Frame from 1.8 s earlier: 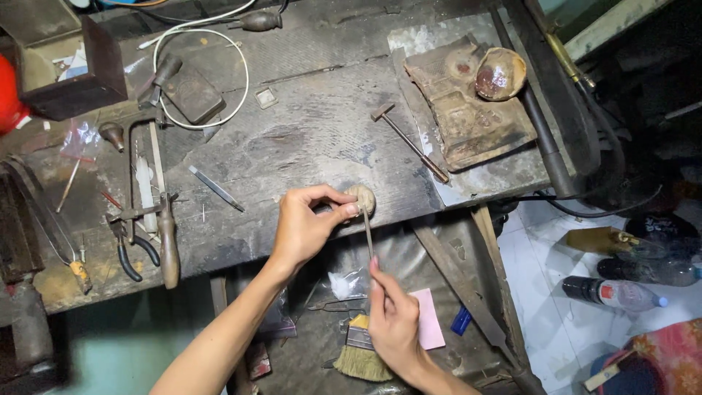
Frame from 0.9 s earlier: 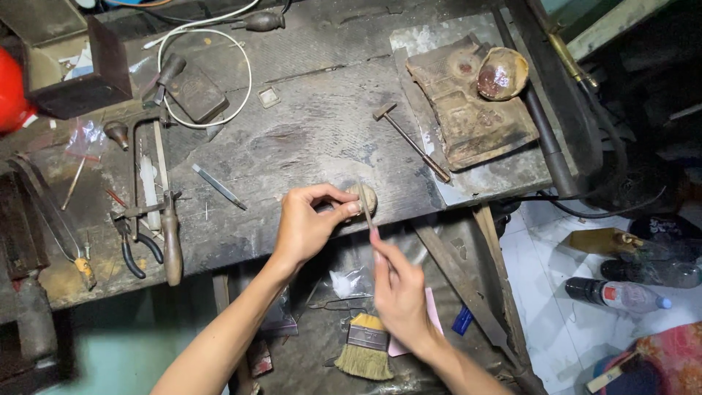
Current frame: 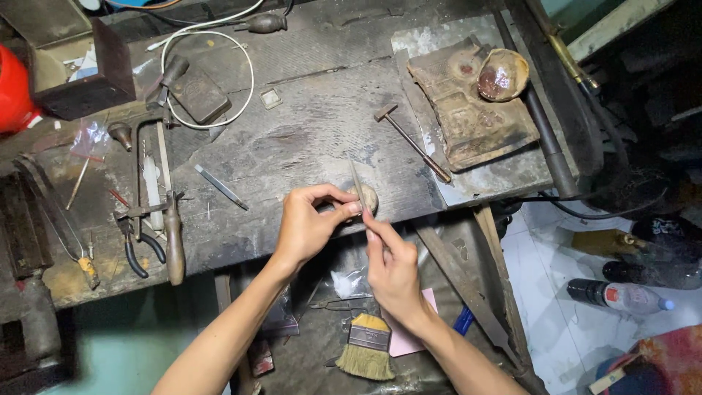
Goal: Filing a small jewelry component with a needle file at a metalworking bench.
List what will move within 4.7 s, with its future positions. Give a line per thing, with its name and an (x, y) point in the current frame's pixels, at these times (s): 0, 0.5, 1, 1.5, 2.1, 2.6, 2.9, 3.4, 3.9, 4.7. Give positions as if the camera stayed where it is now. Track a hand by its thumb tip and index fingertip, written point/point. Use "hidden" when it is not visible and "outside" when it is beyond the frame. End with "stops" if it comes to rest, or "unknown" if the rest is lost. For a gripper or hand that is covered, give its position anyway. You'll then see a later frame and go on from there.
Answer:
thin metal needle file: (358, 184) (360, 188) (363, 196) (364, 200) (367, 228) (365, 231) (367, 189) (366, 186) (364, 189) (366, 212)
right hand: (370, 235)/(357, 217) (370, 238)/(362, 219) (371, 244)/(363, 228) (369, 245)/(360, 230) (363, 276)/(359, 261) (359, 276)/(358, 257) (362, 237)/(358, 219) (363, 238)/(358, 220) (362, 237)/(357, 217) (362, 262)/(356, 246)

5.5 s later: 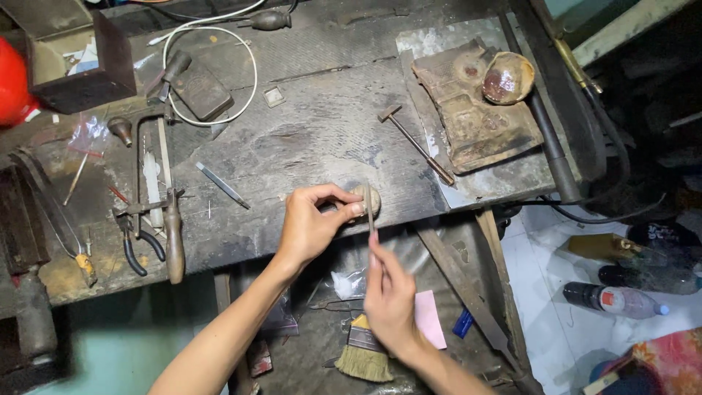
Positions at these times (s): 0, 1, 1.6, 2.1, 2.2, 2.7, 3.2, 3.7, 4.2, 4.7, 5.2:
thin metal needle file: (370, 211) (368, 202) (374, 221) (374, 219) (378, 233) (377, 230) (376, 230) (374, 232) (372, 229) stops
right hand: (371, 263)/(367, 244) (375, 250)/(368, 228) (388, 272)/(375, 255) (385, 265)/(372, 247) (394, 284)/(380, 265) (391, 286)/(384, 262) (386, 285)/(378, 265) (381, 285)/(375, 268) (373, 281)/(365, 262) (367, 275)/(361, 256) (366, 280)/(362, 262)

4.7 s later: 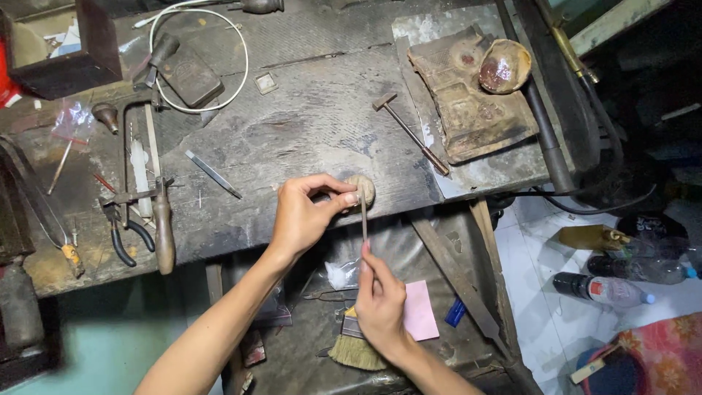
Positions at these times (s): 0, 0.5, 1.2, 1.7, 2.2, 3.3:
thin metal needle file: (364, 217) (365, 216) (361, 186) (363, 180) (361, 181) (364, 197)
right hand: (361, 265)/(355, 246) (360, 270)/(356, 253) (359, 236)/(355, 220) (358, 229)/(354, 215) (357, 227)/(352, 210) (367, 248)/(365, 225)

